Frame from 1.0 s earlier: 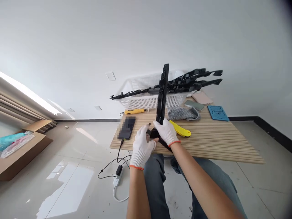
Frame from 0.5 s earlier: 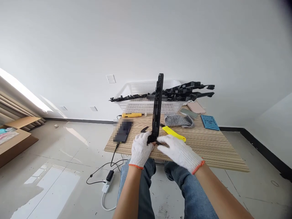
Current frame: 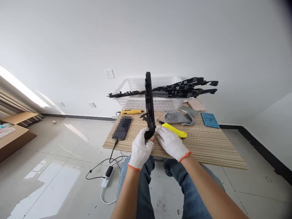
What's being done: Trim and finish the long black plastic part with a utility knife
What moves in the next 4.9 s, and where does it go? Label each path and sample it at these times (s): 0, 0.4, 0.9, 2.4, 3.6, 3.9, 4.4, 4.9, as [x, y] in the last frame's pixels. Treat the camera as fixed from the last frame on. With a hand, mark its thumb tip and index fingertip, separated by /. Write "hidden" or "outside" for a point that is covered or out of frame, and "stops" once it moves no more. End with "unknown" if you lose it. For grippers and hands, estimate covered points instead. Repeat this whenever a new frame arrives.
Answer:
yellow and black utility knife: [173, 130] [172, 128] [181, 125] [169, 125] [176, 123] [172, 134] [168, 134] [165, 138]
left hand: [150, 138]/[149, 129] [148, 130]/[148, 137] [151, 135]/[149, 136] [151, 140]/[149, 136] [143, 134]/[149, 136] [151, 144]/[148, 136] [147, 143]/[149, 133] [147, 143]/[148, 132]
right hand: [158, 134]/[153, 129] [170, 131]/[172, 125] [182, 124]/[183, 129] [168, 123]/[170, 132] [174, 126]/[174, 130] [173, 134]/[173, 139] [166, 137]/[167, 140] [164, 140]/[164, 141]

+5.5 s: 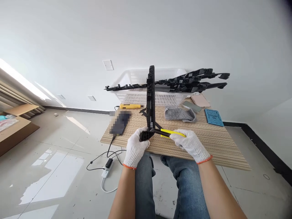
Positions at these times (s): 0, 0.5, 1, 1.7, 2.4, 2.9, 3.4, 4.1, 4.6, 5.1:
long black plastic part: [151, 103] [150, 103] [150, 102] [152, 105] [158, 101] [157, 103] [157, 103] [156, 103] stops
yellow and black utility knife: [170, 134] [164, 138] [166, 136] [169, 137] [183, 128] [180, 130] [177, 138] stops
left hand: [146, 142]/[147, 130] [146, 142]/[148, 129] [147, 140]/[148, 128] [149, 144]/[151, 132] [154, 139]/[155, 131] [156, 139]/[156, 129] [155, 140]/[154, 129] [158, 142]/[154, 131] [153, 134]/[150, 133] [150, 129]/[147, 134]
right hand: [166, 135]/[168, 138] [165, 136]/[168, 140] [166, 137]/[168, 140] [168, 139]/[169, 141] [180, 129]/[185, 138] [178, 133]/[182, 140] [173, 140]/[174, 139] [174, 138]/[174, 136] [176, 141]/[177, 141] [176, 140]/[175, 139]

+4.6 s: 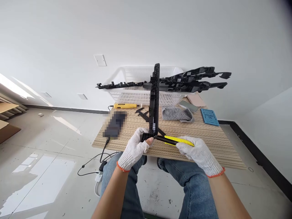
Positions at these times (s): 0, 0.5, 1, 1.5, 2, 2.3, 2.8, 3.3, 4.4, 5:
long black plastic part: [154, 103] [153, 102] [152, 103] [152, 103] [152, 103] [152, 103] [152, 102] [152, 104] [153, 108] [154, 110]
yellow and black utility knife: [176, 141] [175, 140] [175, 140] [178, 138] [175, 141] [177, 139] [175, 139] [174, 141] [180, 137] [179, 138]
left hand: [152, 137]/[148, 135] [148, 132]/[144, 137] [149, 133]/[145, 136] [150, 133]/[144, 138] [149, 134]/[145, 138] [149, 133]/[145, 138] [149, 133]/[144, 126] [151, 132]/[147, 127] [151, 133]/[150, 138] [152, 136]/[150, 137]
right hand: [175, 143]/[176, 143] [175, 142]/[174, 140] [174, 142]/[174, 141] [177, 140]/[177, 141] [173, 142]/[172, 140] [175, 140]/[174, 140] [174, 141]/[173, 139] [173, 143]/[172, 141] [178, 138]/[180, 142] [178, 139]/[181, 144]

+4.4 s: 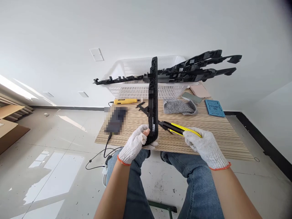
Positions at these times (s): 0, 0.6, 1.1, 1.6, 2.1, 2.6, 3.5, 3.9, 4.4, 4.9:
long black plastic part: [153, 102] [154, 104] [152, 109] [152, 113] [151, 115] [148, 118] [147, 120] [147, 120] [144, 119] [144, 119]
left hand: [152, 127]/[151, 133] [153, 130]/[151, 131] [160, 146]/[154, 131] [158, 135]/[153, 140] [154, 129]/[151, 144] [156, 132]/[149, 130] [148, 124]/[145, 131] [150, 131]/[145, 123] [149, 145]/[144, 124] [153, 130]/[146, 128]

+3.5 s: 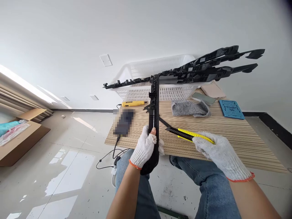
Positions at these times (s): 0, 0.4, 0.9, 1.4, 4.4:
left hand: [156, 126]/[153, 133] [158, 134]/[152, 125] [157, 148]/[152, 126] [161, 132]/[154, 130] unknown
right hand: [189, 138]/[192, 141] [190, 137]/[193, 141] [190, 137]/[192, 141] [190, 137]/[195, 142] [188, 140]/[181, 134]

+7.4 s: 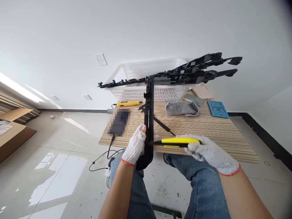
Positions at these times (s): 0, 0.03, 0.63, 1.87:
yellow and black utility knife: [177, 142] [176, 145] [180, 133] [197, 123]
right hand: [181, 143]/[177, 139] [181, 144]/[177, 140] [182, 142]/[175, 133] [208, 122]/[200, 132]

